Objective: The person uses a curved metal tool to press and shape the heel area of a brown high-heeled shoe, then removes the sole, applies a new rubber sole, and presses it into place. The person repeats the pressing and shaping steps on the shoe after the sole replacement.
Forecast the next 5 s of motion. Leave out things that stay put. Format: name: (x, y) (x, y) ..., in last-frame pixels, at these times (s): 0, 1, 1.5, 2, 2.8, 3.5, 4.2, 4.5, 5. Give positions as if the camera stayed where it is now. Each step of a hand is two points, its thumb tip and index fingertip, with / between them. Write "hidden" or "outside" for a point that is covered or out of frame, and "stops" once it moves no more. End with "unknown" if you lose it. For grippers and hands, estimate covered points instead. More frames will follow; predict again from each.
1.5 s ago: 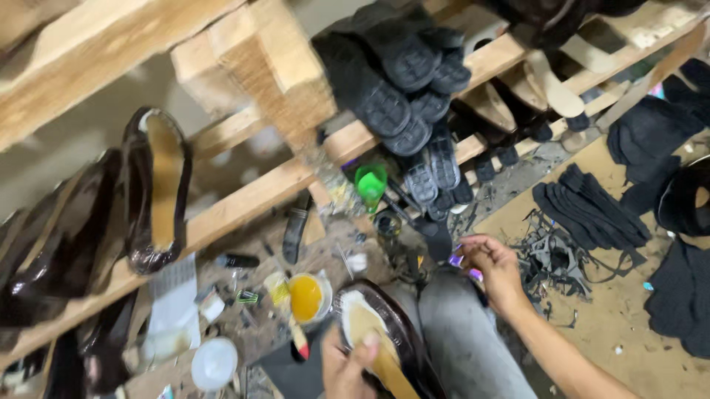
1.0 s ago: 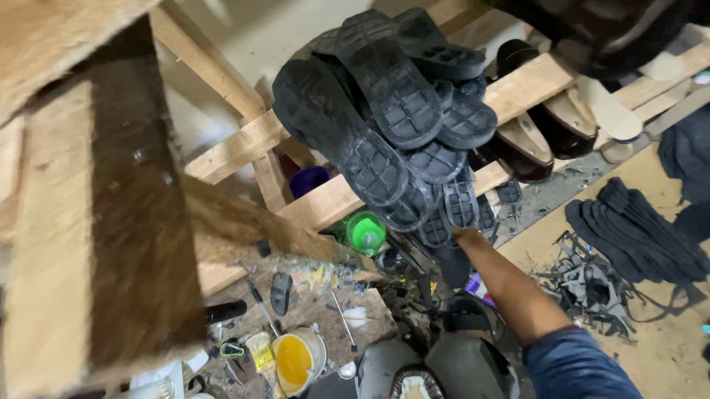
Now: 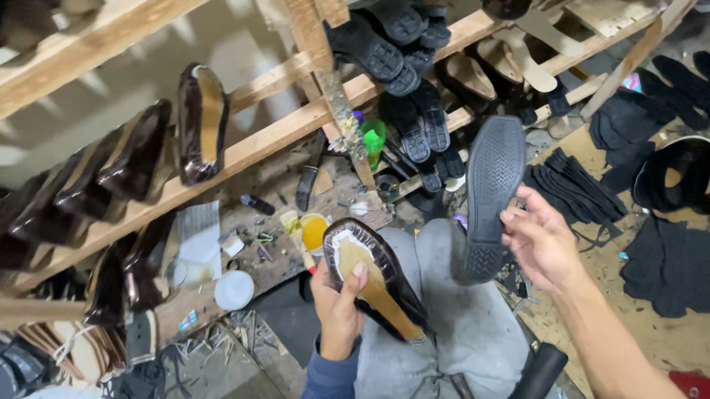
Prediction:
glossy brown shoe on a wooden last: (375, 279) (371, 280) (371, 277) (357, 257) (357, 264) (411, 309) (421, 328) stops
black rubber sole: (491, 199) (466, 239) (467, 235) (447, 244) (448, 237) (489, 203) (443, 230) (308, 327) (281, 306)
left hand: (359, 270)/(353, 248) (373, 279)/(354, 254) (372, 276)/(355, 251) (347, 242)/(330, 219) (348, 248)/(326, 228) (414, 292)/(387, 253) (428, 311)/(435, 281) (300, 365)/(307, 322) (290, 347)/(294, 313)
right hand: (510, 217)/(502, 196) (491, 203)/(432, 205) (494, 208)/(441, 208) (445, 235)/(431, 216) (452, 217)/(428, 198) (540, 162)/(444, 189) (492, 180)/(429, 198) (360, 209)/(357, 204) (328, 185)/(337, 184)

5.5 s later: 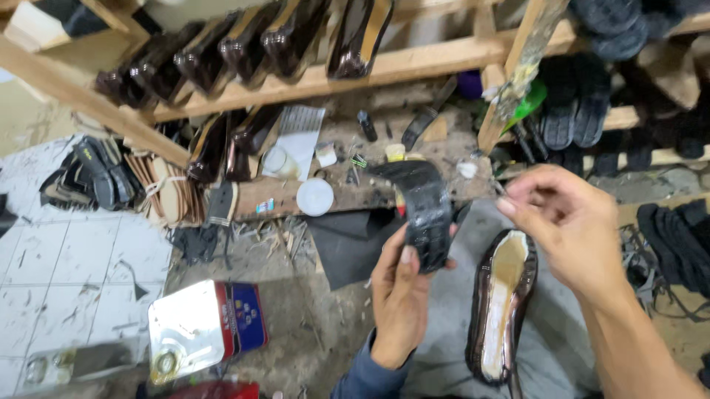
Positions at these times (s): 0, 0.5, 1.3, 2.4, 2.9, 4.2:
black rubber sole: (424, 208) (461, 223) (457, 226) (456, 234) (441, 231) (415, 214)
thin metal rod: (499, 187) (476, 258) (487, 252) (517, 245) (526, 111) hidden
left hand: (407, 253)/(416, 221) (443, 263)/(453, 229) (435, 258)/(450, 225) (429, 256)/(453, 226) (416, 252)/(436, 223) (392, 243)/(409, 217)
right hand: (504, 203)/(513, 191) (507, 277)/(489, 254) (507, 272)/(505, 255) (535, 248)/(520, 246) (533, 126)/(538, 116) (476, 44)/(481, 24)

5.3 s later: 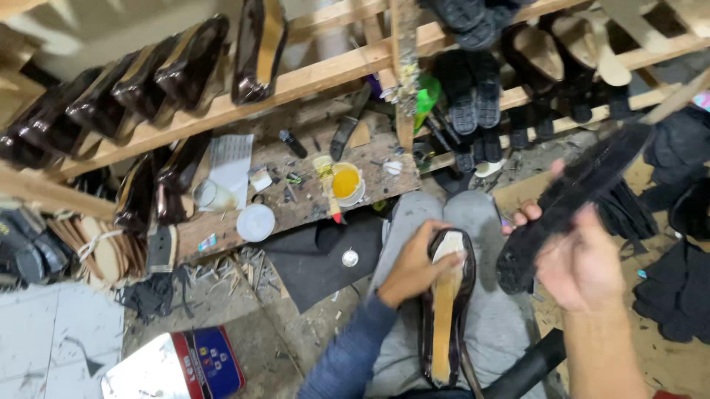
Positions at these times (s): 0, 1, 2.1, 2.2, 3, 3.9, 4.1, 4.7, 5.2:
glossy brown shoe on a wooden last: (446, 305) (398, 224) (403, 234) (403, 234) (395, 248) (368, 240) (364, 237) (369, 227) (367, 228)
black rubber sole: (571, 205) (412, 249) (408, 248) (408, 248) (401, 262) (360, 245) (358, 241) (372, 214) (369, 218)
left hand: (461, 256)/(450, 228) (377, 206)/(384, 175) (394, 211)/(387, 186) (394, 211)/(387, 187) (391, 217)/(388, 200) (322, 199)/(331, 186) (317, 199)/(327, 186) (325, 165)/(332, 167) (322, 171)/(330, 169)
right hand: (590, 198)/(542, 178) (425, 244)/(415, 239) (421, 245)/(419, 253) (421, 246)/(418, 251) (408, 257)/(408, 267) (382, 259)/(393, 274) (378, 256)/(392, 269) (382, 212)/(385, 229) (377, 222)/(389, 240)

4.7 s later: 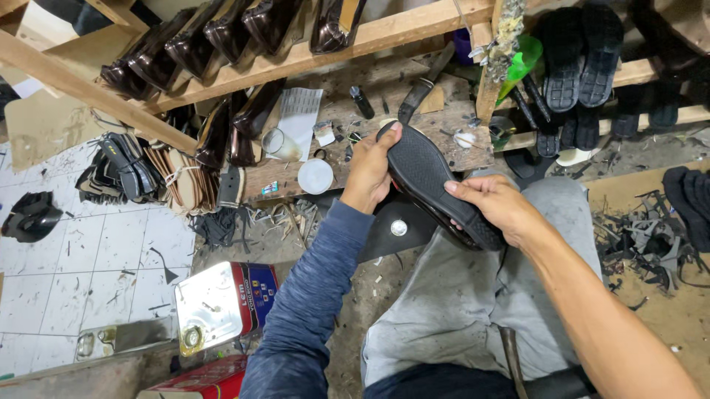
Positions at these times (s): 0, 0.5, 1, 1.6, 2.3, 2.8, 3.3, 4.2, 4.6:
glossy brown shoe on a wooden last: (430, 199) (429, 200) (416, 208) (510, 218) (524, 285) (530, 291) (520, 293) (528, 288) (526, 290)
black rubber sole: (437, 186) (433, 189) (410, 210) (510, 237) (518, 321) (519, 340) (515, 334) (524, 306) (522, 307)
left hand: (395, 128)/(402, 130) (392, 133)/(401, 132) (404, 201)/(383, 167) (451, 242)/(432, 221) (517, 305)/(506, 278) (514, 320)/(503, 301) (513, 313)/(500, 294) (517, 292)/(505, 265) (514, 298)/(499, 272)
right hand: (449, 185)/(448, 203) (442, 195)/(451, 216) (427, 220)/(443, 235) (552, 267)/(567, 242) (536, 323)/(562, 293) (564, 254)/(563, 243) (554, 322)/(556, 272) (538, 320)/(562, 298) (532, 318)/(557, 297)

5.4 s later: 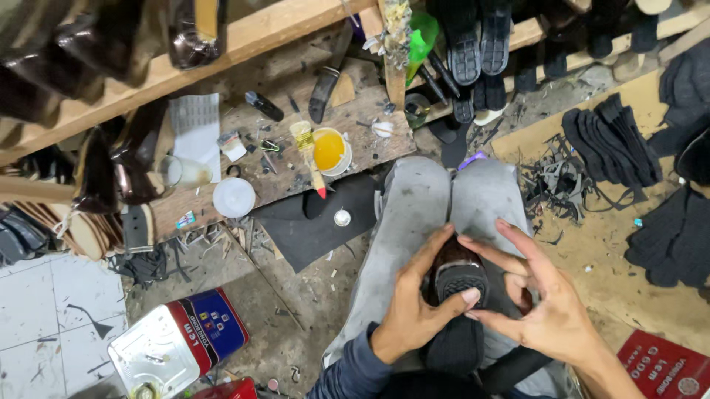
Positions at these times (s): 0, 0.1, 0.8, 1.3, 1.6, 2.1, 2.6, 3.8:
glossy brown shoe on a wooden last: (456, 288) (455, 299) (463, 300) (472, 269) (465, 226) (435, 232) (432, 223) (430, 212)
black rubber sole: (457, 318) (455, 328) (465, 347) (476, 296) (477, 248) (438, 250) (439, 242) (439, 230)
left hand: (472, 294)/(448, 231) (472, 300)/(448, 236) (467, 315)/(466, 275) (480, 296)/(470, 244) (463, 261)/(458, 219) (428, 256)/(421, 227) (415, 251)/(396, 216) (416, 237)/(404, 212)
right hand: (478, 316)/(501, 217) (470, 330)/(499, 232) (479, 319)/(462, 262) (479, 319)/(506, 217) (470, 253)/(490, 227) (437, 258)/(449, 221) (432, 244)/(441, 228) (428, 235)/(431, 223)

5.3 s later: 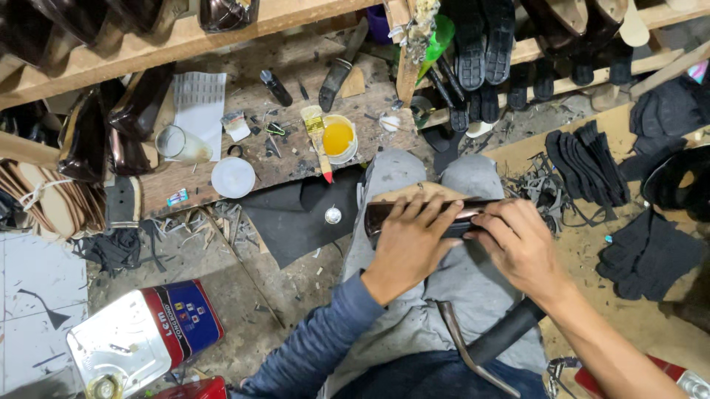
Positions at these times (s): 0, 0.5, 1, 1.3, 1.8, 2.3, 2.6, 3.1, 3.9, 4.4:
glossy brown shoe on a wooden last: (438, 213) (443, 213) (442, 217) (443, 219) (447, 221) (446, 225) (446, 229) (474, 185) (458, 224) (466, 219)
black rubber sole: (453, 231) (459, 228) (458, 234) (460, 235) (459, 240) (454, 243) (454, 246) (461, 203) (456, 250) (463, 246)
left hand: (453, 243)/(454, 202) (459, 228)/(459, 201) (478, 233)/(483, 203) (485, 243)/(485, 208) (489, 242)/(486, 215) (490, 255)/(498, 214) (484, 259)/(495, 221) (456, 206)/(434, 154) (435, 260)/(434, 222) (442, 245)/(441, 222)
right hand: (473, 235)/(480, 218) (476, 234)/(485, 217) (492, 237)/(502, 221) (504, 239)/(514, 223) (499, 246)/(503, 212) (504, 251)/(503, 219) (504, 253)/(500, 228) (468, 219)/(522, 122) (439, 256)/(449, 244) (444, 250)/(466, 230)

